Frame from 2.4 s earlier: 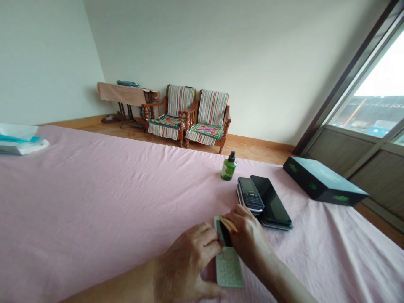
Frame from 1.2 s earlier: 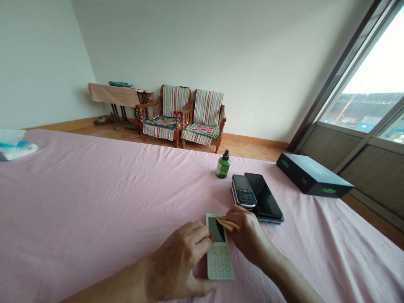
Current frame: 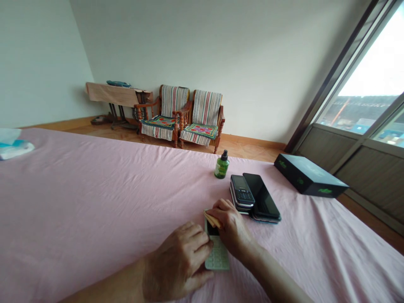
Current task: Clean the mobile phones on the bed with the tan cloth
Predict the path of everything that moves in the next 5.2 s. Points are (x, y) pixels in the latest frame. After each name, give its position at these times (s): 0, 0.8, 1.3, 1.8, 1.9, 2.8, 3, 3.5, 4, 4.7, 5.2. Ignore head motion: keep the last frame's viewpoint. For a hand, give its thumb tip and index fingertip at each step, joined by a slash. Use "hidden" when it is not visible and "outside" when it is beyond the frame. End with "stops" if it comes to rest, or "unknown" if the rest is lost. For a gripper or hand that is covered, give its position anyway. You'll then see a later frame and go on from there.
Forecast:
tan folded cloth: (212, 221) (215, 240) (214, 220) (213, 220) (212, 219) (220, 232) (222, 223) (215, 223) (212, 222) (224, 223) (221, 241)
left hand: (215, 273)/(213, 259) (215, 272)/(211, 262) (217, 274)/(212, 259) (215, 273)/(213, 259) (215, 273)/(212, 259) (216, 272)/(214, 218) (215, 272)/(215, 220) (211, 273)/(210, 202) (211, 275)/(208, 199) (214, 276)/(210, 205) (216, 274)/(215, 214)
right hand: (214, 218)/(207, 225) (213, 237)/(208, 251) (214, 219)/(208, 225) (212, 218)/(207, 225) (212, 217)/(207, 224) (220, 229)/(211, 235) (224, 222)/(214, 227) (215, 218)/(210, 226) (211, 218)/(208, 229) (226, 222)/(221, 233) (219, 238)/(218, 256)

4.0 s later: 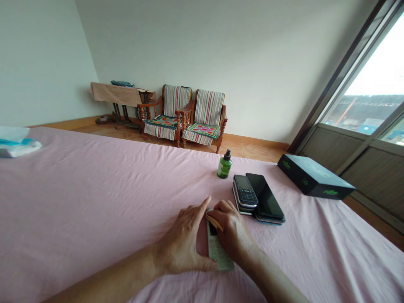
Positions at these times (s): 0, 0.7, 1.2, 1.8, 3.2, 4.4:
tan folded cloth: (215, 222) (227, 223) (224, 241) (221, 244) (215, 251) (217, 241)
white keypad phone: (218, 240) (219, 240) (218, 239) (216, 238) (214, 239) (207, 228)
left hand: (214, 275)/(211, 198) (217, 276)/(213, 204) (218, 274)/(218, 214) (216, 275)/(218, 213) (216, 280)/(221, 220) (205, 265)/(209, 208)
right hand: (214, 217)/(211, 229) (228, 222)/(224, 233) (221, 238)/(221, 256) (218, 241)/(216, 257) (212, 246)/(213, 264) (214, 235)/(211, 248)

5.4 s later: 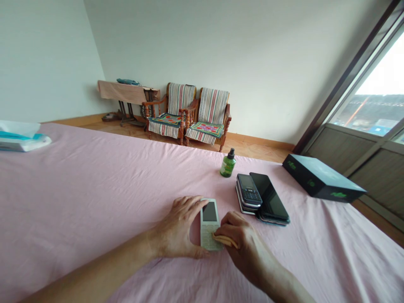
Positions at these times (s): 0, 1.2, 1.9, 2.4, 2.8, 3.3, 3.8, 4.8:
tan folded cloth: (225, 241) (224, 233) (220, 241) (220, 242) (222, 240) (215, 233) (218, 239) (208, 240)
right hand: (222, 235)/(217, 248) (222, 231)/(217, 240) (217, 236)/(212, 247) (219, 239)/(213, 250) (222, 236)/(216, 246) (212, 229)/(207, 238) (219, 238)/(211, 246) (210, 236)/(204, 247)

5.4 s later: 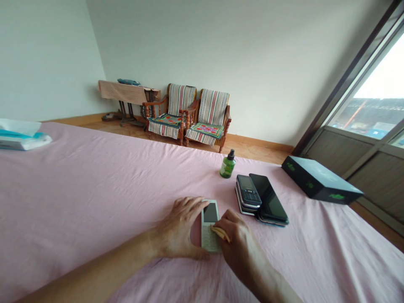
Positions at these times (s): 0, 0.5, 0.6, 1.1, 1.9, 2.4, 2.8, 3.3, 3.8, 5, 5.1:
tan folded cloth: (221, 233) (220, 234) (226, 233) (218, 243) (221, 242) (230, 240) (219, 245) (213, 252) (233, 237) (218, 249) (219, 248)
right hand: (221, 231)/(216, 242) (220, 231)/(212, 242) (227, 231)/(220, 242) (218, 242)/(212, 253) (221, 241)/(214, 253) (234, 244)/(223, 251) (220, 243)/(216, 257) (210, 242)/(211, 258) (235, 237)/(226, 244) (221, 249)/(208, 256) (222, 247)/(208, 254)

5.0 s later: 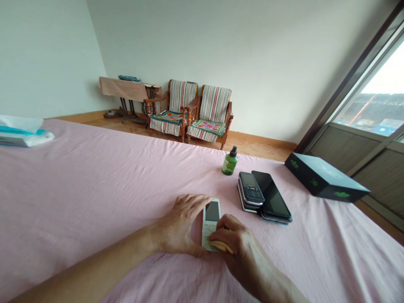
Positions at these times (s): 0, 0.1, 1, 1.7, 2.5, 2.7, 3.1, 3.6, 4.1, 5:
tan folded cloth: (220, 246) (220, 244) (214, 257) (225, 257) (240, 251) (234, 242) (230, 250) (232, 243) (231, 244) (230, 248)
left hand: (209, 257)/(214, 202) (209, 257)/(215, 202) (207, 255)/(215, 203) (211, 248)/(215, 203) (210, 264)/(213, 204) stops
right hand: (223, 246)/(209, 253) (224, 244)/(210, 251) (208, 249)/(203, 266) (221, 252)/(214, 272) (239, 252)/(230, 267) (228, 240)/(220, 248) (230, 248)/(224, 262) (229, 239)/(223, 252) (224, 237)/(219, 248) (226, 241)/(220, 255)

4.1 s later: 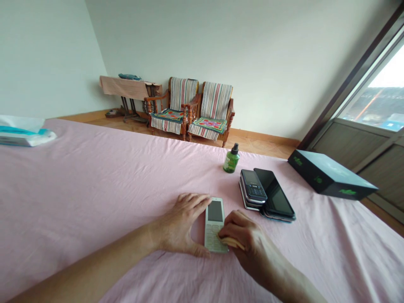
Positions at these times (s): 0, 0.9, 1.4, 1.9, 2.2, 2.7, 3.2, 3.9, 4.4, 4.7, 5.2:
tan folded cloth: (232, 242) (231, 246) (231, 247) (235, 244) (232, 247) (228, 248) (222, 252) (234, 243) (236, 236) (233, 241) (225, 246)
left hand: (210, 262)/(216, 203) (210, 260)/(216, 202) (209, 259)/(215, 202) (215, 253)/(214, 199) (214, 249)/(214, 198) (214, 252)/(215, 198) (214, 251)/(214, 198) (213, 255)/(214, 198) (215, 254)/(214, 199) stops
right hand: (225, 235)/(220, 246) (227, 239)/(221, 253) (231, 243)/(223, 258) (238, 244)/(227, 253) (232, 244)/(222, 256) (228, 244)/(219, 256) (221, 246)/(212, 259) (239, 244)/(228, 254) (239, 237)/(227, 244) (235, 239)/(224, 246) (220, 239)/(211, 248)

